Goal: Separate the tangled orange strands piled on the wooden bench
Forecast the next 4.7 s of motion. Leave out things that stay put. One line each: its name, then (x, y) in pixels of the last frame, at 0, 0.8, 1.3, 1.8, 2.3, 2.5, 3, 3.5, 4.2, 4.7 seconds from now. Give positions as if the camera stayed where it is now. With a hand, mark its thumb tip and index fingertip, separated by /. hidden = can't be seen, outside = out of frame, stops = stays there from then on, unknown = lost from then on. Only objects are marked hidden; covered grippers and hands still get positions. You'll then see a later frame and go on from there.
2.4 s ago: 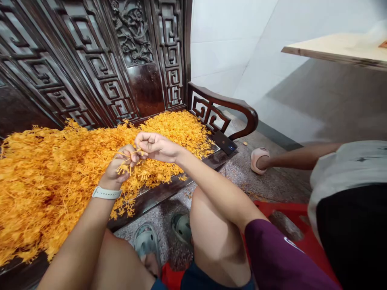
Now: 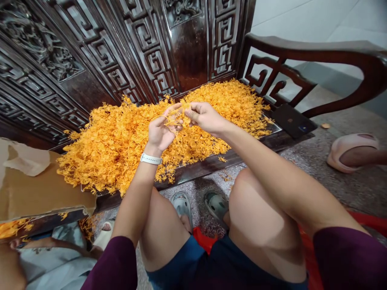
orange branching strand: (177, 118) (169, 123) (158, 118) (169, 118) (176, 126) (183, 130) (169, 124) (194, 134) (176, 122) (169, 118)
left hand: (169, 109)/(178, 107) (159, 111)/(168, 106) (150, 103)/(160, 105) (166, 101)/(176, 105) (180, 107)/(183, 127) (194, 120)/(183, 138) (182, 115)/(173, 132) (210, 130)/(190, 149) (176, 105)/(173, 128) (166, 105)/(168, 122)
right hand: (178, 109)/(188, 117) (168, 119)/(179, 124) (182, 99)/(189, 107) (188, 98)/(189, 98) (177, 117)/(193, 119) (181, 106)/(196, 116) (193, 93)/(207, 108) (230, 70)/(232, 85) (188, 106)/(192, 123) (174, 112)/(184, 115)

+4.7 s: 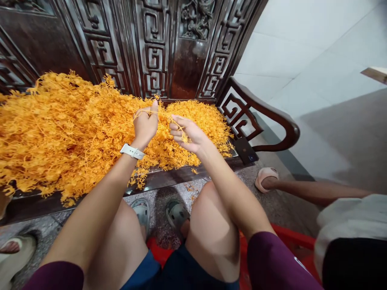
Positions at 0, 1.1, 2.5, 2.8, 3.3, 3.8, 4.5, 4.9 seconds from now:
orange branching strand: (160, 118) (167, 121) (141, 131) (114, 97) (179, 74) outside hidden hidden
orange branching strand: hidden hidden hidden hidden hidden (259, 107) (223, 102) (202, 124)
left hand: (160, 103)/(157, 120) (166, 114)/(162, 110) (125, 111)/(121, 112) (100, 73)/(96, 81) (192, 42)/(197, 43) (206, 33)/(214, 53) (190, 111)/(181, 126) (208, 125)/(195, 133)
right hand: (169, 114)/(177, 119) (174, 114)/(180, 113) (153, 162)/(158, 158) (225, 125)/(210, 123) (223, 103)/(209, 109) (258, 109)/(250, 115) (227, 122)/(230, 122) (205, 139)/(203, 134)

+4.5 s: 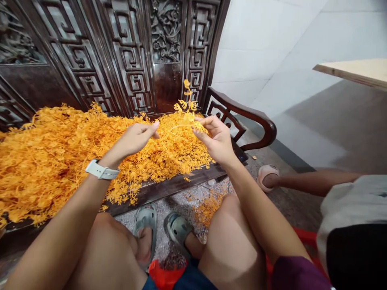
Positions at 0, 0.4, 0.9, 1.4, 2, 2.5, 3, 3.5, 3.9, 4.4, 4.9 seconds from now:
orange branching strand: (187, 113) (174, 133) (177, 121) (176, 127) (176, 127) (171, 126) (159, 117) (163, 118) (165, 119) (168, 118) (160, 118)
left hand: (163, 124)/(159, 138) (178, 133)/(171, 142) (182, 136)/(172, 137) (178, 134)/(173, 138) (175, 130)/(173, 136) (179, 126)/(171, 140) (169, 113)/(164, 128) (169, 118)/(167, 128) (170, 119)/(170, 127) (170, 120)/(167, 130) (166, 112)/(161, 128)
right hand: (194, 129)/(199, 128) (180, 146)/(178, 142) (168, 131)/(171, 129) (174, 124)/(177, 131) (178, 117)/(180, 134) (179, 115)/(177, 138) (178, 111)/(177, 130) (170, 130)/(172, 131) (167, 126)/(170, 133) (168, 121)/(171, 130) (160, 114)/(167, 134)

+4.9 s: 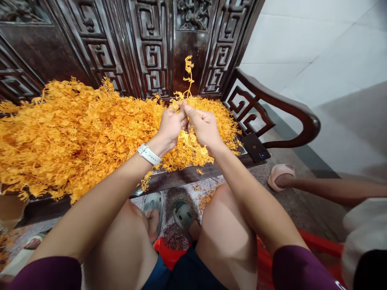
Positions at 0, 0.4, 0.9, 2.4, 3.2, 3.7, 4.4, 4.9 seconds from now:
orange branching strand: (184, 103) (176, 115) (153, 112) (153, 94) (136, 98) (170, 108) (156, 101) (159, 100)
small orange sprig piece: hidden hidden (217, 117) (207, 94) (196, 213) hidden hidden hidden
left hand: (190, 96)/(183, 115) (181, 90)/(188, 114) (161, 92)/(167, 92) (160, 83)/(156, 98) (146, 94)/(141, 100) (172, 109)/(172, 110) (155, 104)/(156, 108) (167, 105)/(159, 112)
right hand: (186, 97)/(189, 123) (197, 92)/(195, 121) (221, 82)/(212, 120) (207, 96)/(204, 108) (190, 221)/(190, 211) (184, 103)/(184, 113) (200, 99)/(201, 103) (149, 264)/(167, 234)

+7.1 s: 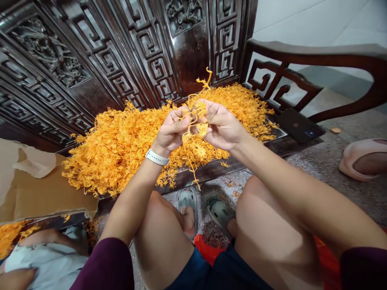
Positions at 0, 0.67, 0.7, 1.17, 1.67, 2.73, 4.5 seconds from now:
orange branching strand: (195, 121) (188, 114) (189, 115) (184, 108) (192, 110) (183, 109) (177, 108)
right hand: (193, 111)/(200, 109) (196, 93)/(200, 102) (196, 90)/(199, 102) (187, 90)/(193, 104) (202, 84)/(204, 108) (197, 84)/(204, 101) unknown

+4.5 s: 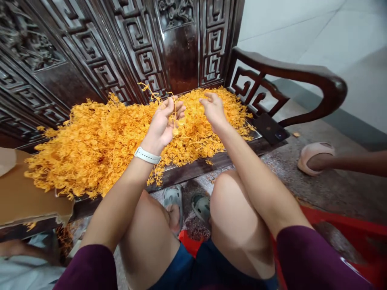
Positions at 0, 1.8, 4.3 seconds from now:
orange branching strand: (166, 105) (157, 101) hidden
left hand: (175, 94)/(177, 93) (159, 97)/(159, 93) (171, 150)/(173, 148)

